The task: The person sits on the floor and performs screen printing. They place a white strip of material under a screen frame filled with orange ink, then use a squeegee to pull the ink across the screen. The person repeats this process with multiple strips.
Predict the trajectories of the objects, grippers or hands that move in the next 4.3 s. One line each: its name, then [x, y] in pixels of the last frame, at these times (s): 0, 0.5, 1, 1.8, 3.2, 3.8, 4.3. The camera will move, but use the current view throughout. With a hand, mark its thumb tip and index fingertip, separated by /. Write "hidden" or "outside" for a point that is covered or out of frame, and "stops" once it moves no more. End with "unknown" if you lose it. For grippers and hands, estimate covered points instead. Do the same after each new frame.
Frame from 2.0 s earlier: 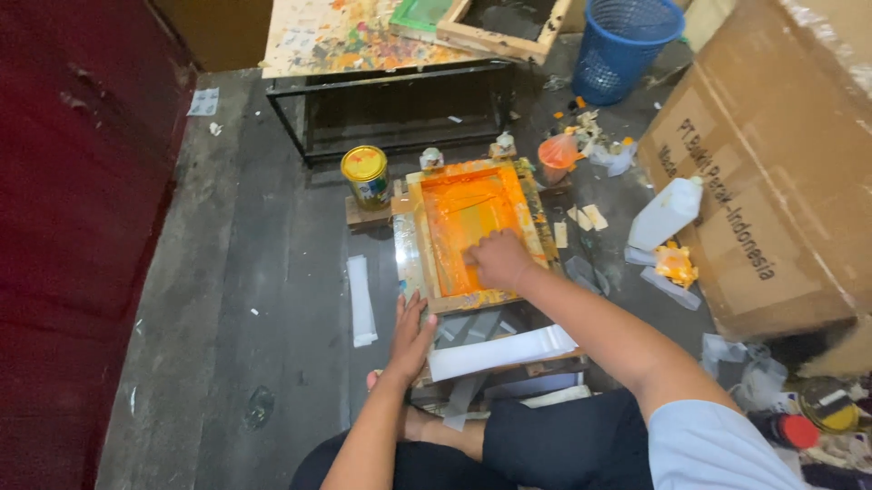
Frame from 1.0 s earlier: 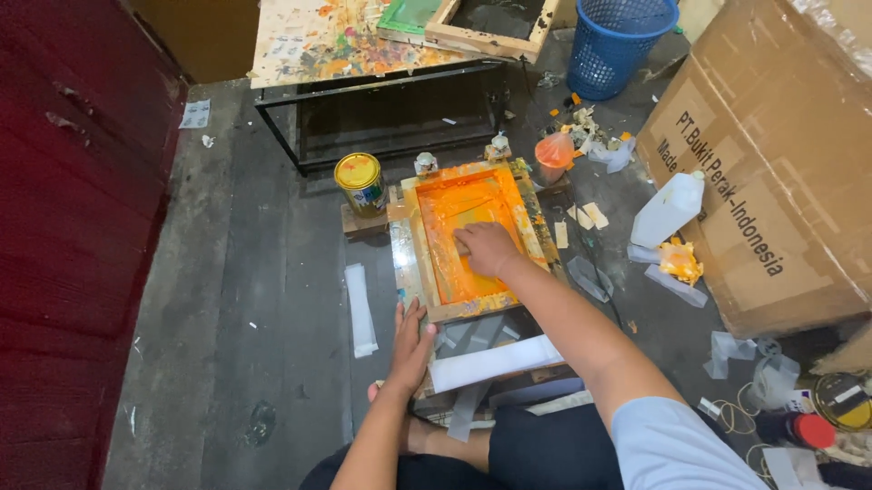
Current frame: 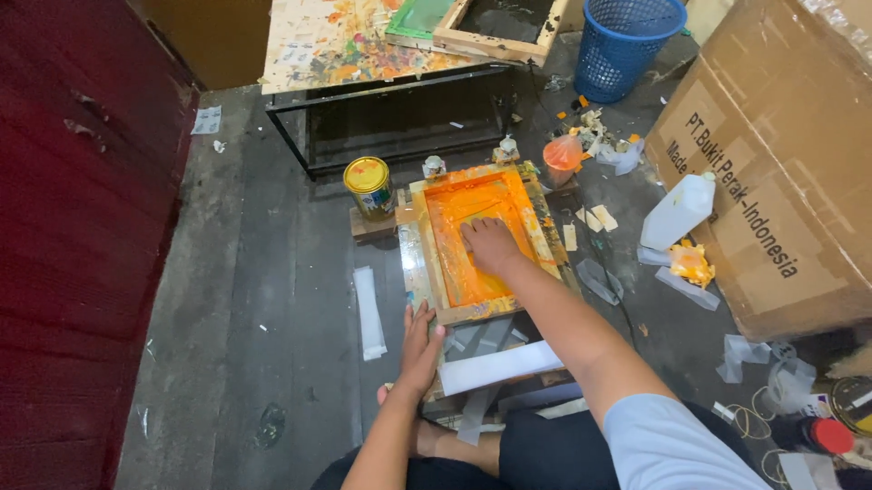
wooden squeegee: [471, 234] [491, 291] [473, 230] [564, 290] [558, 267] [569, 248] [587, 219]
orange-inked wooden screen frame: [482, 241] [482, 241] [482, 241] [482, 241] [482, 241] [483, 230] [485, 205]
left hand: [442, 324]/[438, 311] [440, 325]/[436, 311] [441, 323]/[436, 311] [441, 322]/[435, 309] [444, 324]/[433, 309] [438, 327]/[432, 310] [463, 325]/[447, 301]
right hand: [473, 249]/[465, 234] [498, 298]/[487, 297] [470, 253]/[463, 232] [561, 306]/[545, 278] [544, 304]/[533, 276] [546, 283]/[550, 262] [547, 238]/[581, 215]

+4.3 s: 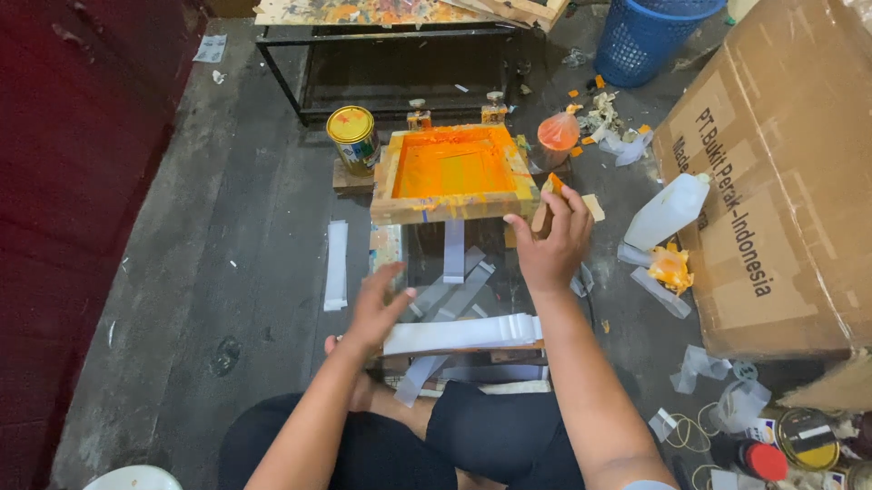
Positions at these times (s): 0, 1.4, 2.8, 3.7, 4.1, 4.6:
wooden squeegee: [548, 200] [546, 218] [527, 256] stops
orange-inked wooden screen frame: [454, 171] [455, 193] [463, 211] stops
translucent white strip: [454, 250] [440, 295] [434, 276] [443, 292] stops
left hand: [414, 292]/[405, 265] [371, 307]/[374, 298] [386, 308]/[383, 296] [384, 318]/[379, 303] [382, 316]/[377, 301] [379, 310]/[375, 301]
right hand: [507, 215]/[544, 196] [508, 251]/[526, 215] [404, 303]/[417, 301] [473, 266]/[472, 273] [488, 263]/[482, 255] [489, 265]/[484, 253]

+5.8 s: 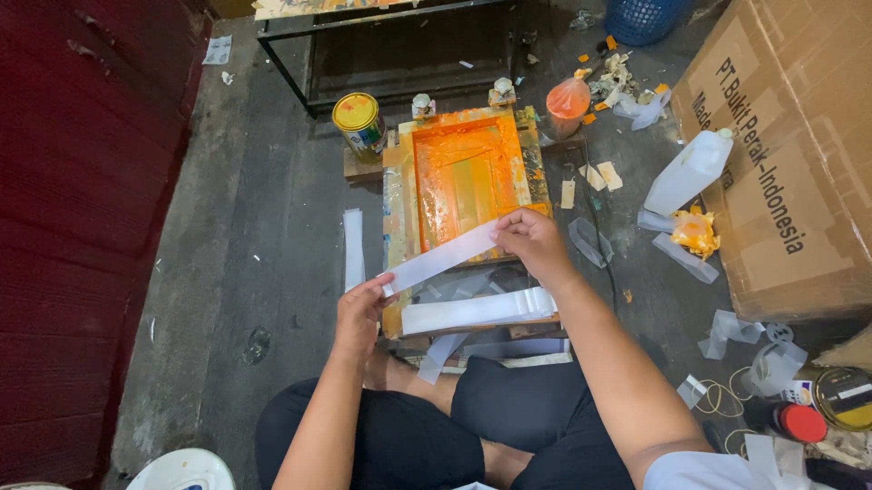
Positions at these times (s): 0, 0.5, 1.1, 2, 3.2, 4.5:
translucent white strip: [441, 257] [447, 256] [453, 254] [472, 269] [463, 258] [457, 257]
left hand: [381, 291]/[389, 275] [395, 290]/[390, 278] [401, 292]/[396, 278] [422, 306]/[416, 289] [412, 298]/[406, 282] [409, 295]/[404, 281]
right hand: [495, 236]/[496, 228] [502, 239]/[500, 220] [461, 251]/[463, 246] [432, 287]/[423, 273] [463, 247]/[463, 237] [503, 221]/[502, 208]

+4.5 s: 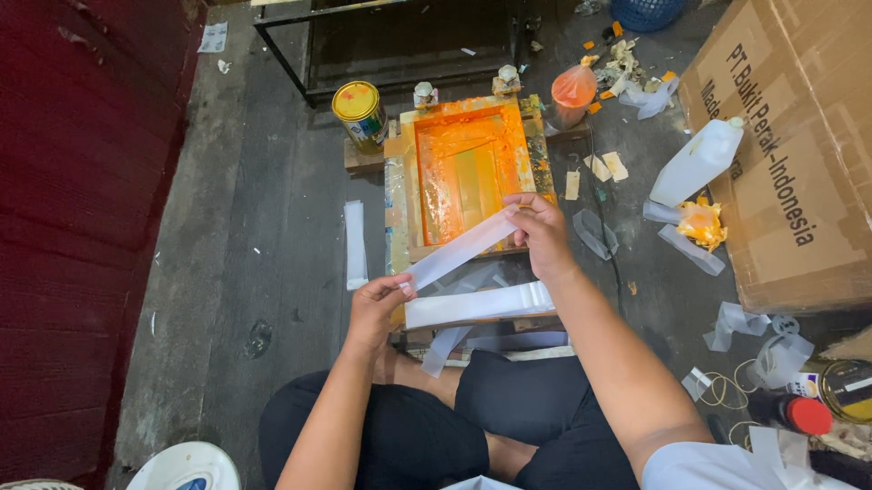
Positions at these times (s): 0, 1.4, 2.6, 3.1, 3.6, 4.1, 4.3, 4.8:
translucent white strip: [461, 249] [460, 249] [346, 243] stops
left hand: [411, 288]/[406, 274] [406, 281]/[404, 272] [346, 281]/[346, 272] [367, 278]/[360, 274] [367, 274]/[358, 270] [349, 261]/[341, 253] [339, 267]/[333, 256] [399, 313]/[398, 303]
right hand: [507, 212]/[507, 199] [508, 213]/[506, 202] [342, 208]/[335, 209] [342, 223]/[344, 209] [335, 243]/[329, 213] [361, 278]/[350, 245] [465, 264]/[462, 228] [521, 260]/[525, 239]

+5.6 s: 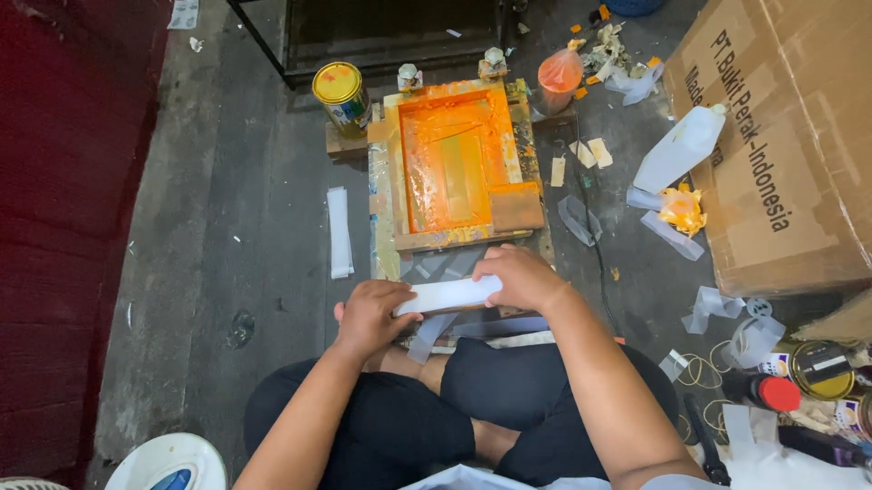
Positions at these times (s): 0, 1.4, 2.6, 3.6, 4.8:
translucent white strip: [452, 293] [452, 294] [431, 265] [405, 265] [462, 274]
left hand: [419, 316]/[415, 297] [409, 305]/[408, 300] [380, 266]/[375, 258] [414, 282]/[407, 265] [435, 331]/[443, 283]
right hand: [489, 304]/[481, 285] [489, 290]/[483, 287] [483, 259]/[479, 251] [444, 305]/[442, 294] [473, 243]/[479, 243]

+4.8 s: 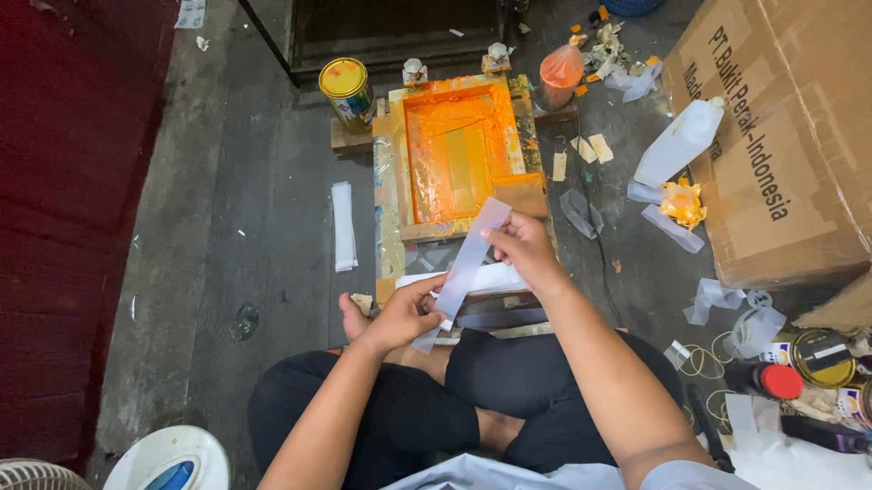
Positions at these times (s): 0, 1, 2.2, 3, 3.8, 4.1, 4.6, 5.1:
translucent white strip: [470, 261] [465, 238] [449, 233] [451, 245] [449, 261] [446, 258] [443, 264] [428, 276]
left hand: [442, 320]/[450, 273] [409, 273]/[412, 267] [391, 258]/[390, 252] [391, 264]/[394, 261] [405, 293]/[406, 273] [404, 285]/[404, 268] [395, 282]/[397, 269] [389, 311]/[393, 297]
right hand: [481, 231]/[486, 232] [513, 212]/[516, 205] [507, 215]/[510, 208] [506, 220]/[507, 207] [497, 238]/[501, 225] [492, 243]/[493, 227] [496, 250]/[500, 231] [465, 264]/[458, 259]

